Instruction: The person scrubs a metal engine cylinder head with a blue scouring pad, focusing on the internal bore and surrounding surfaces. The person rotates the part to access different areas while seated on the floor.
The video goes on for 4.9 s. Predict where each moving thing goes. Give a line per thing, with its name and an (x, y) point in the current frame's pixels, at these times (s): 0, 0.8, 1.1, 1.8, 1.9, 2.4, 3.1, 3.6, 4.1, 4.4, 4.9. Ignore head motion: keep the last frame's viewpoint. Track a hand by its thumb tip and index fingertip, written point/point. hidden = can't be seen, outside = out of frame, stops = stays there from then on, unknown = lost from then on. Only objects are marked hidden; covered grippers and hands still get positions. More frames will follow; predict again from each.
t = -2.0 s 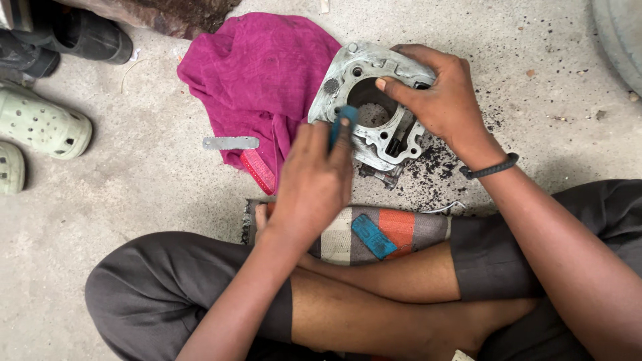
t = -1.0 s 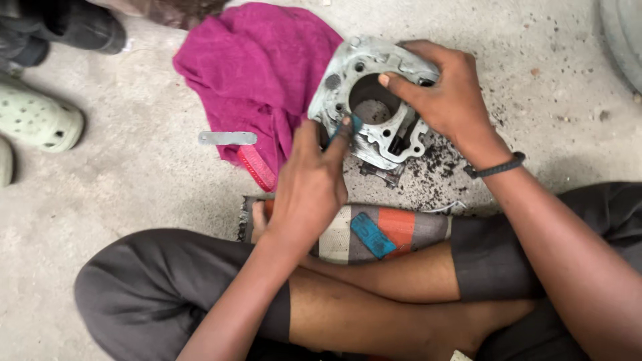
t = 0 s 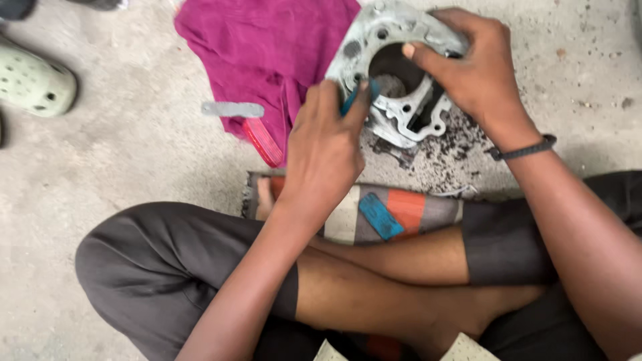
blue scouring pad with dark red back: (358, 97) (342, 107) (329, 82) (324, 90) (317, 81) (349, 90) (344, 96) (359, 87) (338, 97) (350, 86) (343, 85)
left hand: (332, 136)/(356, 92) (339, 138)/(355, 95) (329, 110)/(343, 68) (324, 111)/(336, 71) (320, 105)/(332, 65) (335, 123)/(355, 78) (331, 117)/(354, 84) (352, 105)/(374, 73) (334, 123)/(350, 89) (331, 115)/(357, 80) (333, 115)/(350, 90)

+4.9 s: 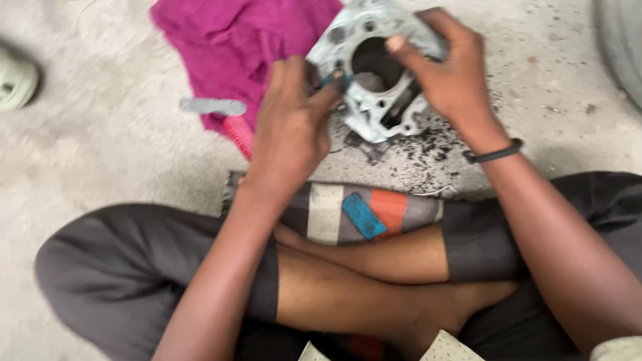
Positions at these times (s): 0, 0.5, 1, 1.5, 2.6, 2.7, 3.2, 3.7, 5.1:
silver metal engine cylinder head: (375, 68) (368, 69) (375, 70) (376, 70) (371, 60) (373, 60) (372, 71) (374, 77) (367, 79)
blue scouring pad with dark red back: (332, 82) (325, 89) (327, 118) (329, 145) (331, 131) (334, 131) (335, 103) (336, 61) (310, 71)
left hand: (322, 111)/(340, 86) (310, 112)/(335, 80) (345, 74)/(337, 57) (334, 73)/(333, 63) (331, 144)/(312, 129) (333, 136)/(316, 125) (293, 49)/(318, 25) (321, 73)/(354, 50) (294, 106)/(331, 65)
right hand: (396, 45)/(409, 20) (425, 18)/(414, 44) (433, 16)/(411, 44) (421, 18)/(408, 36) (417, 18)/(407, 17) (418, 18)/(409, 16) (410, 18)/(400, 22) (410, 13)/(398, 22) (420, 3)/outside

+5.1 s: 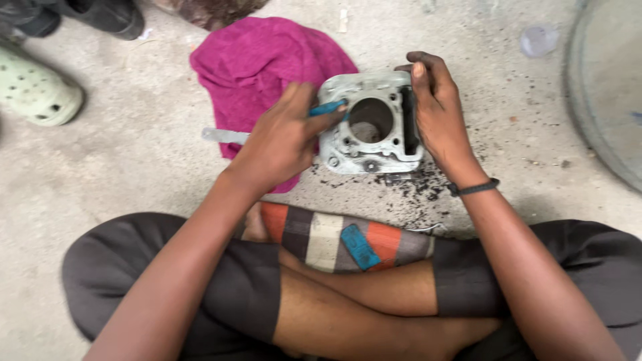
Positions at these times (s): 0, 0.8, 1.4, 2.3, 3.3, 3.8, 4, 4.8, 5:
blue scouring pad with dark red back: (327, 109) (333, 104) (345, 90) (326, 103) (335, 114) (329, 96) (327, 92) (325, 98) (335, 95)
left hand: (308, 139)/(342, 108) (312, 129)/(346, 108) (320, 123)/(357, 89) (312, 128)/(338, 97) (339, 120)/(336, 112) (342, 102)/(334, 96) (342, 98)/(334, 94) (339, 108)/(333, 106) (349, 98)/(343, 95)
right hand: (414, 69)/(406, 58) (412, 63)/(392, 74) (408, 67)/(392, 71) (407, 72)/(394, 74) (400, 70)/(386, 72) (400, 74)/(387, 75) stops

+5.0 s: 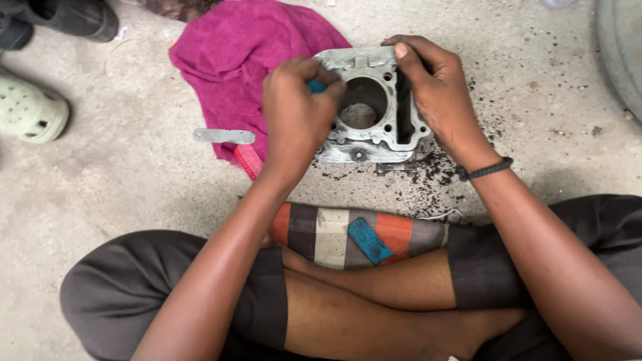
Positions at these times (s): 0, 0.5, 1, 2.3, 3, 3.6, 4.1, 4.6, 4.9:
blue scouring pad with dark red back: (318, 86) (309, 97) (311, 92) (305, 87) (310, 84) (298, 100) (314, 81) (308, 95) (308, 80)
left hand: (339, 84)/(331, 81) (331, 96)/(325, 94) (333, 85)/(326, 83) (329, 80)/(319, 82) (332, 79)/(318, 80) (324, 95)/(315, 95) (337, 74)/(323, 76) (329, 87)/(321, 90) (333, 70)/(325, 69)

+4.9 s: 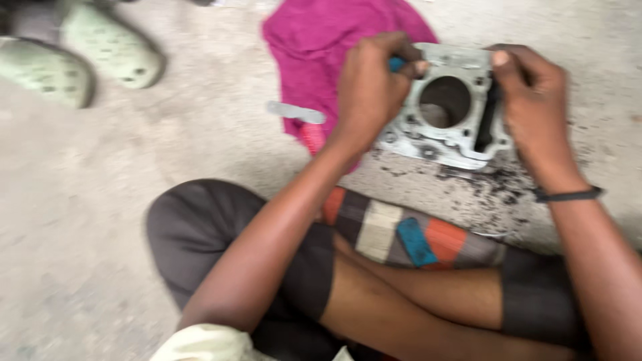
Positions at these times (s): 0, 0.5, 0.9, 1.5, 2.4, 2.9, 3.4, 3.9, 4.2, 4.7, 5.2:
silver metal engine cylinder head: (444, 104) (439, 104) (434, 104) (436, 83) (439, 92) (439, 101) (443, 97) (446, 94) (443, 95) (446, 101) (443, 108)
blue scouring pad with dark red back: (398, 64) (386, 66) (388, 66) (381, 55) (389, 45) (384, 77) (387, 92) (388, 81) (372, 105) (370, 88) (371, 103)
left hand: (427, 58)/(420, 55) (418, 66)/(405, 60) (414, 63)/(400, 61) (406, 49)/(380, 44) (412, 42)/(387, 36) (408, 75)/(376, 68) (410, 83)/(388, 87) (408, 66)/(375, 71) (391, 96)/(369, 102) (390, 92)/(366, 88) (389, 106)/(367, 99)
right hand: (495, 54)/(484, 56) (489, 50)/(475, 54) (490, 53)/(475, 52) (515, 46)/(532, 2) (462, 180)/(498, 30) (495, 152)/(520, 38) (479, 162)/(500, 34) (490, 59)/(495, 40) (486, 64)/(493, 41) (485, 62)/(486, 41) (480, 66)/(481, 52)

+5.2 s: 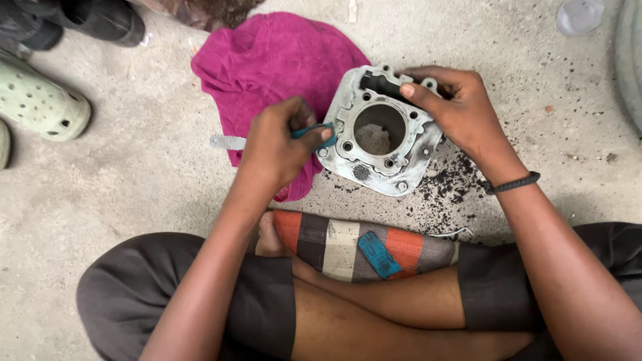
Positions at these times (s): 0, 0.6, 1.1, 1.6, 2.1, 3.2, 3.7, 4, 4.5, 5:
blue scouring pad with dark red back: (313, 133) (306, 130) (312, 132) (319, 119) (323, 90) (319, 97) (319, 86) (313, 119) (307, 152) (325, 115)
left hand: (330, 134)/(309, 130) (319, 128)/(300, 130) (329, 129)/(310, 133) (332, 112)/(311, 115) (337, 77)/(316, 82) (334, 90)/(315, 89) (337, 78)/(314, 77) (322, 117)/(305, 114) (318, 132)/(299, 138) (328, 100)/(310, 106)
right hand: (402, 90)/(402, 77) (403, 91)/(403, 76) (405, 93)/(403, 77) (405, 89)/(401, 70) (397, 97)/(394, 82) (395, 97)/(390, 83) (391, 99)/(385, 85) stops

